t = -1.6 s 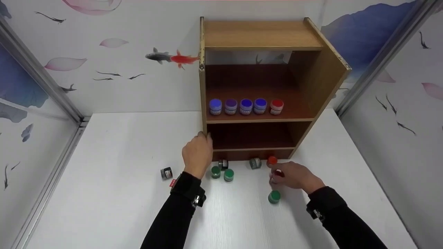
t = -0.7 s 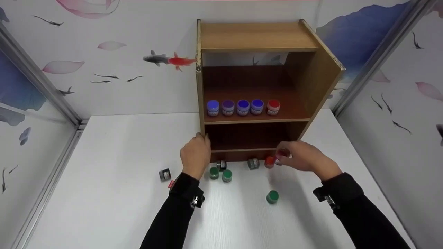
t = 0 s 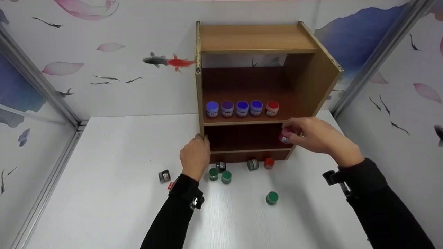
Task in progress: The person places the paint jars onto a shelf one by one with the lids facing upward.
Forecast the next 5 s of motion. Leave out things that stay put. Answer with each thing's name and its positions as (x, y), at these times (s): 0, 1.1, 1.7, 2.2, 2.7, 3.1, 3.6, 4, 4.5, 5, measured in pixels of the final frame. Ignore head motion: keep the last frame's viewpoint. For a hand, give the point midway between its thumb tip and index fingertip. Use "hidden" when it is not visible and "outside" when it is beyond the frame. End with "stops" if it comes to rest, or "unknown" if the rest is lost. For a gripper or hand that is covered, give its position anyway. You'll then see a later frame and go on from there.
pink paint jar: (285, 136) (286, 110) stops
right hand: (287, 135) (288, 108) (286, 108) (288, 106) (297, 117) (284, 148) (281, 166) (279, 167) (273, 165) (272, 165)

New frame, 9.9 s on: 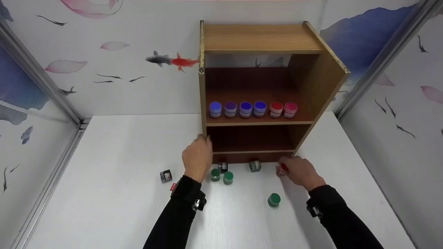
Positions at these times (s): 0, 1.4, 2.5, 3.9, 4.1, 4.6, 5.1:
orange paint jar: (282, 169) (298, 140) (304, 111) stops
right hand: (283, 167) (302, 140) (313, 111) (309, 103) (307, 108) (293, 149) (293, 168)

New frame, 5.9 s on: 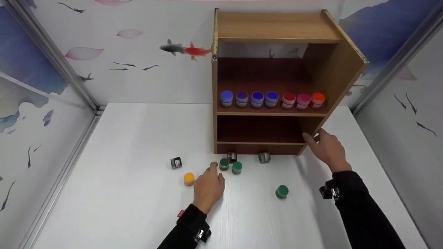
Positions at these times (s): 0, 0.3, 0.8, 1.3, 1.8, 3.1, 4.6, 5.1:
yellow paint jar: (189, 179) (189, 179) (189, 179) (189, 179) (190, 179) (191, 179) (197, 176) (211, 171)
left hand: (223, 170) (221, 175) (205, 170) (195, 176) (195, 179) (193, 178) (201, 175) (215, 169)

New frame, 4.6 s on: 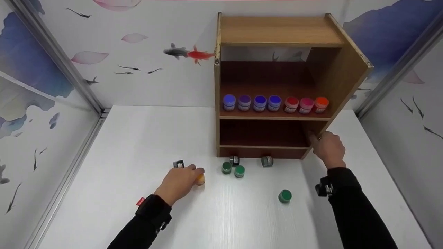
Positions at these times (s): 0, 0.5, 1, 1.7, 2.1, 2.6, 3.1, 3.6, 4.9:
yellow paint jar: (199, 179) (213, 174) (228, 159) hidden hidden hidden hidden (228, 136) (228, 136)
left hand: (204, 178) (217, 173) (228, 157) (234, 141) (232, 140) (230, 143) (234, 137) (243, 161) (188, 161)

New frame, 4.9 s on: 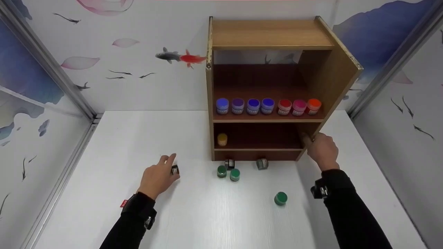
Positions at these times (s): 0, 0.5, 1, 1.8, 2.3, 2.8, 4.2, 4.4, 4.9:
black paint jar: (174, 169) (174, 170) (173, 170) (175, 169) (177, 172) (178, 171) (204, 173) (209, 174) (222, 171)
left hand: (182, 166) (176, 168) (177, 170) (179, 171) (183, 170) (183, 172) (208, 173) (214, 174) (228, 170)

